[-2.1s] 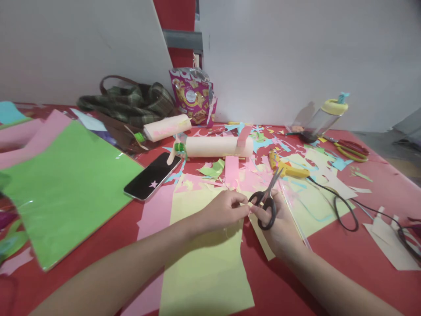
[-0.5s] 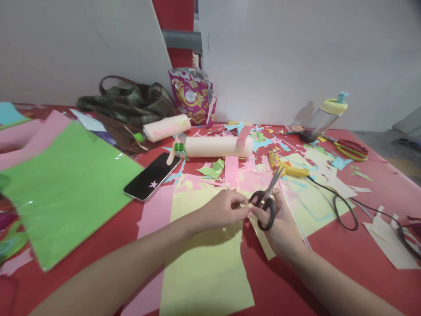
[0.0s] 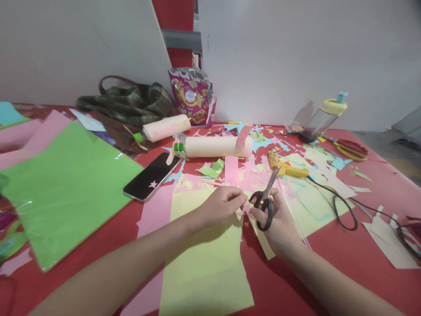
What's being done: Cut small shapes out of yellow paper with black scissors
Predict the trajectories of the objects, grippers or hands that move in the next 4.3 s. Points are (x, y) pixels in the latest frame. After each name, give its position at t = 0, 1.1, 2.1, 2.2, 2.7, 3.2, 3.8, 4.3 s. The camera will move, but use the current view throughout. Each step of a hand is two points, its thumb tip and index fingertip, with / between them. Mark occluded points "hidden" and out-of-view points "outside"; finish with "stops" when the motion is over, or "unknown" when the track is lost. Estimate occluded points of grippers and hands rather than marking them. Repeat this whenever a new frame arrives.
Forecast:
black scissors: (266, 197) (250, 206) (245, 216) stops
small yellow paper cutout: (244, 203) (234, 182) (237, 191) (237, 191) (237, 192) (238, 192) (236, 194) (232, 197)
left hand: (247, 199)/(242, 213) (237, 185)/(225, 196) (238, 195)/(227, 208) (238, 196)/(228, 208) (239, 196)/(227, 208) (239, 197)/(228, 210) (239, 197)/(226, 210) (233, 200)/(224, 213)
right hand: (250, 208)/(263, 200) (246, 224)/(253, 210) (257, 232)/(250, 218) (255, 231)/(249, 217) (257, 232)/(249, 218) (255, 229)/(249, 218) (256, 230)/(249, 221) (252, 235)/(250, 226)

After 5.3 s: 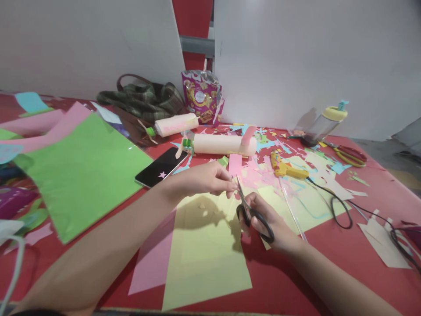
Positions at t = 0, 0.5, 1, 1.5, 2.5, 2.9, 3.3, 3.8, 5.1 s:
black scissors: (246, 205) (247, 206) (247, 206) (248, 205) (252, 200) (253, 200) (252, 200) (252, 201) (262, 194)
small yellow paper cutout: (235, 187) (237, 187) (237, 188) (239, 186) (245, 180) (246, 180) (246, 179) (247, 181) (248, 193)
left hand: (238, 189)/(229, 199) (241, 190)/(229, 201) (240, 190)/(231, 201) (243, 190)/(235, 201) (251, 187)/(245, 200) (251, 188)/(244, 201) (252, 186)/(248, 201) (251, 185)/(249, 200) (253, 198)/(243, 213)
right hand: (252, 218)/(251, 211) (259, 218)/(251, 212) (254, 217)/(251, 214) (258, 217)/(252, 212) (262, 211)/(254, 210) (261, 210)/(252, 210) (260, 210)/(252, 209) (257, 210)/(253, 208) (257, 201)/(262, 198)

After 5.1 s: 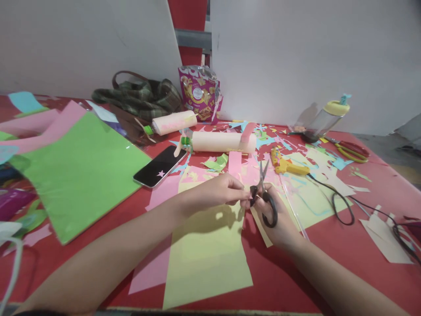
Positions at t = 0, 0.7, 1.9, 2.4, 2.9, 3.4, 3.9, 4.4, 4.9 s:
black scissors: (262, 191) (262, 193) (266, 192) (266, 192) (264, 192) (247, 201) stops
small yellow paper cutout: (248, 190) (248, 204) (250, 201) (250, 201) (249, 197) (235, 173) (239, 180) stops
left hand: (253, 196)/(243, 211) (246, 206)/(238, 217) (250, 201)/(243, 212) (250, 201)/(242, 212) (248, 194)/(241, 206) (238, 170)/(232, 181) (239, 182)/(231, 192) (240, 182)/(230, 192) (237, 183)/(227, 191)
right hand: (257, 199)/(262, 196) (249, 207)/(261, 196) (254, 202)/(266, 193) (253, 201)/(264, 193) (253, 201)/(263, 193) (253, 213)/(252, 205) stops

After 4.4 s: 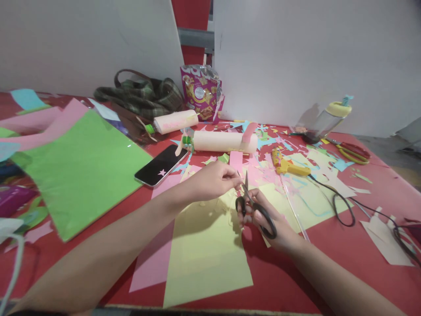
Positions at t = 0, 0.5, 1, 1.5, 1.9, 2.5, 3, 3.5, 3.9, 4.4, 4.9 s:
left hand: (241, 182)/(232, 192) (239, 183)/(228, 191) (238, 184)/(230, 194) (237, 183)/(229, 193) (238, 183)/(229, 194) (241, 184)/(233, 195) (242, 183)/(235, 194) (247, 182)/(242, 194) (247, 181)/(245, 196) (247, 182)/(244, 197) (250, 182)/(249, 200)

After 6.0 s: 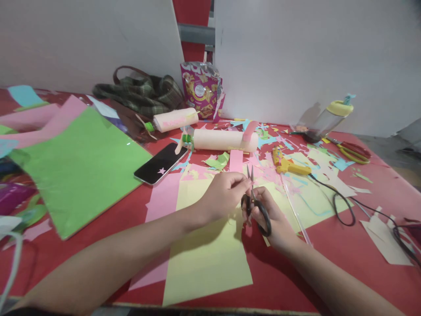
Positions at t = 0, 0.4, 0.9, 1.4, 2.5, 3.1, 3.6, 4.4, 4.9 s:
black scissors: (253, 198) (254, 198) (253, 198) (256, 195) (264, 190) (255, 198) stops
small yellow paper cutout: (250, 184) (252, 185) (251, 185) (250, 186) (249, 195) (247, 203) (219, 180) (193, 175) (193, 174)
left hand: (250, 181)/(249, 198) (253, 183)/(250, 200) (253, 183)/(249, 201) (251, 183)/(248, 200) (253, 197)/(245, 207) (246, 207)/(241, 215) (220, 181)/(218, 189) (190, 180)/(182, 186) (229, 247)/(239, 193)
right hand: (254, 205)/(255, 204) (256, 206)/(255, 204) (255, 206)/(255, 203) (255, 199)/(258, 201) (254, 198)/(266, 190) (246, 210)/(260, 198) stops

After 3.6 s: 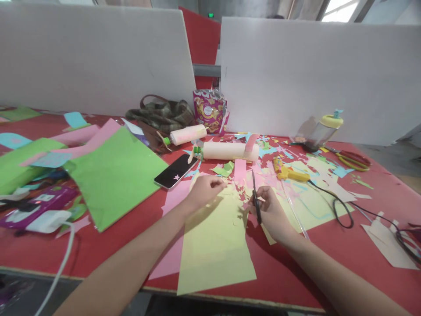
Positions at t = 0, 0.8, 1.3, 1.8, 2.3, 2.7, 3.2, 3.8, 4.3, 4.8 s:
black scissors: (255, 198) (254, 201) (255, 200) (256, 196) (256, 196) (256, 197) (256, 196) (257, 194) (266, 191) (265, 191)
small yellow paper cutout: (225, 184) (202, 181) stops
yellow paper rectangle: hidden hidden hidden hidden hidden (233, 225) (233, 225) (237, 231) (231, 195) (228, 189)
left hand: (226, 184)/(224, 192) (200, 185)/(194, 190) (235, 241)/(243, 195) (232, 226)/(238, 201) (231, 228)/(227, 222) (221, 238)/(248, 221) (218, 233)/(247, 223) (230, 225)/(246, 223) (223, 194)/(232, 196) (211, 205)/(233, 194)
right hand: (248, 206)/(260, 197) (247, 207)/(258, 198) (248, 207)/(259, 198) (250, 203)/(260, 195) (251, 206)/(260, 195) (251, 205)/(261, 196) (250, 203)/(260, 195) (251, 200)/(262, 193) (257, 194)/(270, 189) (257, 194)/(270, 189)

